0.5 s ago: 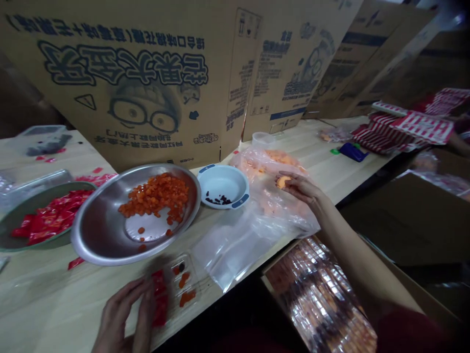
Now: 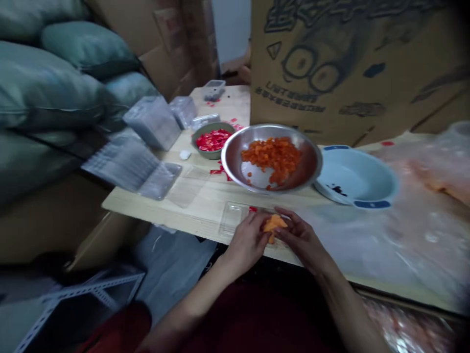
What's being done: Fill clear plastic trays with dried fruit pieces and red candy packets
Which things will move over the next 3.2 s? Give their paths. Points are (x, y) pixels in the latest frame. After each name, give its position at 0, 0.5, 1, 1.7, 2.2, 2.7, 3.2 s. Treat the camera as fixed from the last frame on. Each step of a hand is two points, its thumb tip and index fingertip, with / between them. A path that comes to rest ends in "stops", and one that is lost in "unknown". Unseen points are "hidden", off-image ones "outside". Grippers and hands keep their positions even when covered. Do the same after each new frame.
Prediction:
clear plastic compartment tray: (251, 224) (251, 224) (251, 224) (251, 224) (251, 224) (238, 226) (240, 222)
light orange dried fruit pieces: (274, 225) (243, 215) (250, 219) (255, 216) (232, 221) stops
left hand: (272, 233)/(278, 221) (236, 221)/(235, 220) (248, 225)/(245, 227) (230, 214)/(233, 212) (228, 222)/(226, 218) (211, 216)/(218, 210) (197, 195)/(192, 201)
right hand: (275, 230)/(273, 212) (249, 211)/(251, 208) (250, 209)/(251, 210) (254, 215)/(254, 209) (236, 218)/(230, 215) (240, 220)/(231, 215) (247, 233)/(246, 216)

